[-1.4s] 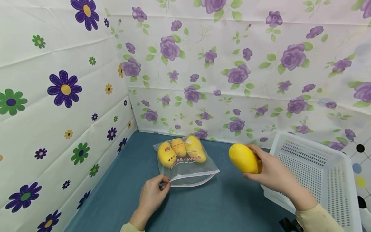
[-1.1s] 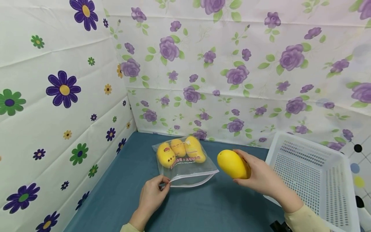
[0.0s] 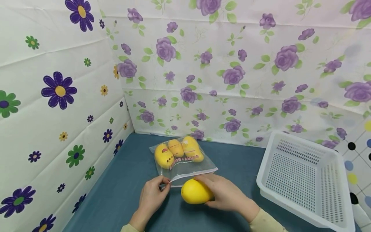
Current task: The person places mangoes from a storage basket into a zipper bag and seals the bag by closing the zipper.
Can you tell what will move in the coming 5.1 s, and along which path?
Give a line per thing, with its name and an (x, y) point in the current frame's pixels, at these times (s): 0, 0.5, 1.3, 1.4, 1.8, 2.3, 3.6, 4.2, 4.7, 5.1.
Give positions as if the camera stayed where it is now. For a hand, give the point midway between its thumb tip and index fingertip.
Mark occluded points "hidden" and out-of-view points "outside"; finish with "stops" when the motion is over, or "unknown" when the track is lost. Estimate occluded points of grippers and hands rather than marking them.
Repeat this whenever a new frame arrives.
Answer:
large yellow mango: (197, 191) (190, 193) (188, 191) (188, 191) (188, 191) (188, 189) (189, 175) (187, 169) stops
right hand: (196, 188) (189, 190) (187, 189) (187, 188) (188, 188) (187, 187) (187, 180) (183, 181) (183, 184) (186, 185)

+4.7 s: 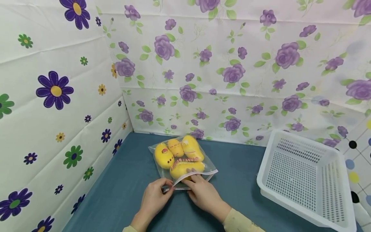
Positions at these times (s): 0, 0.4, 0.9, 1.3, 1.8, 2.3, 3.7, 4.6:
left hand: (172, 185) (171, 188) (166, 190) stops
right hand: (182, 183) (185, 185) (185, 188) (178, 188) (171, 191) (169, 191) (169, 189) (175, 188)

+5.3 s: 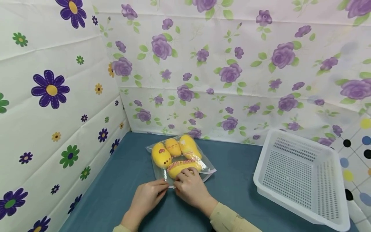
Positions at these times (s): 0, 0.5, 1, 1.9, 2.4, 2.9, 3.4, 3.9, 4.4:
left hand: (167, 187) (167, 187) (166, 187) (162, 187) (159, 186) (159, 186) (158, 186) stops
right hand: (174, 184) (173, 184) (175, 182) (184, 179) (187, 178) (191, 178) (196, 176) (202, 175) (209, 174)

